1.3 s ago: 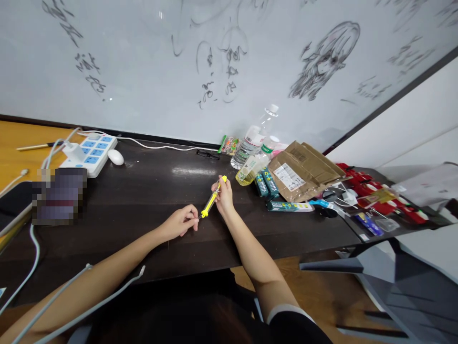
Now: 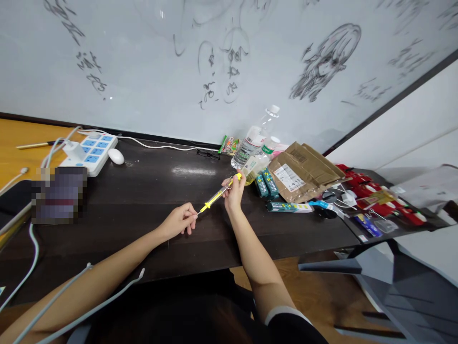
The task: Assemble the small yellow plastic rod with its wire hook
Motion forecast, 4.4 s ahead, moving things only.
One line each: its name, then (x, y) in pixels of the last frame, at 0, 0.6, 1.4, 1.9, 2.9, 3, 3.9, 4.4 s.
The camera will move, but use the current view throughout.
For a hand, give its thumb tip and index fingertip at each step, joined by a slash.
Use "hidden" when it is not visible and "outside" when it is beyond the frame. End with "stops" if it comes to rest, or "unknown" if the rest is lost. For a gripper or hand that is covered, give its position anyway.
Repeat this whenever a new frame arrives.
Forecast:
yellow plastic rod with wire hook: (218, 194) (222, 193) (223, 194) (219, 193) (192, 205) (191, 203) (185, 212) (185, 212)
long teal and white carton: (290, 206) (290, 206) (290, 206) (290, 206) (290, 206) (290, 206) (247, 212) (192, 189)
left hand: (199, 216)/(194, 217) (199, 220)/(195, 220) (199, 220)/(196, 221) (197, 214)/(193, 215) (191, 207)/(190, 206) (191, 206)/(188, 205) (185, 206)/(184, 198) (180, 196)/(180, 191)
right hand: (236, 176)/(237, 170) (240, 175)/(239, 168) (240, 176)/(239, 169) (238, 176)/(236, 173) (196, 188)/(194, 180) (198, 190)/(196, 181) (240, 202)/(245, 186) (216, 184)/(221, 186)

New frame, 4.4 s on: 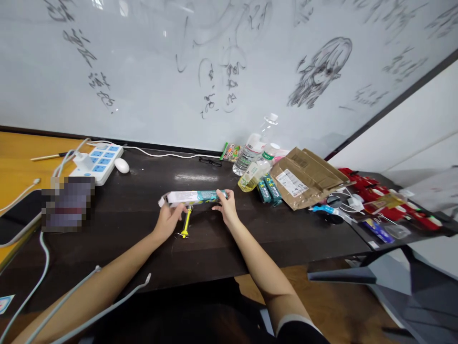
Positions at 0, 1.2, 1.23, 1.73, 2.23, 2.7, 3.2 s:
long teal and white carton: (195, 197) (190, 205) (190, 205) (187, 202) (184, 202) (184, 202) (187, 205)
left hand: (184, 204)/(183, 199) (173, 192)/(167, 181) (173, 192)/(166, 182) (171, 192)/(166, 183) (172, 194)/(172, 185) (170, 192)/(172, 185) (169, 189)/(173, 189)
right hand: (218, 191)/(224, 193) (201, 223)/(195, 210) (201, 223)/(194, 210) (197, 224)/(192, 207) stops

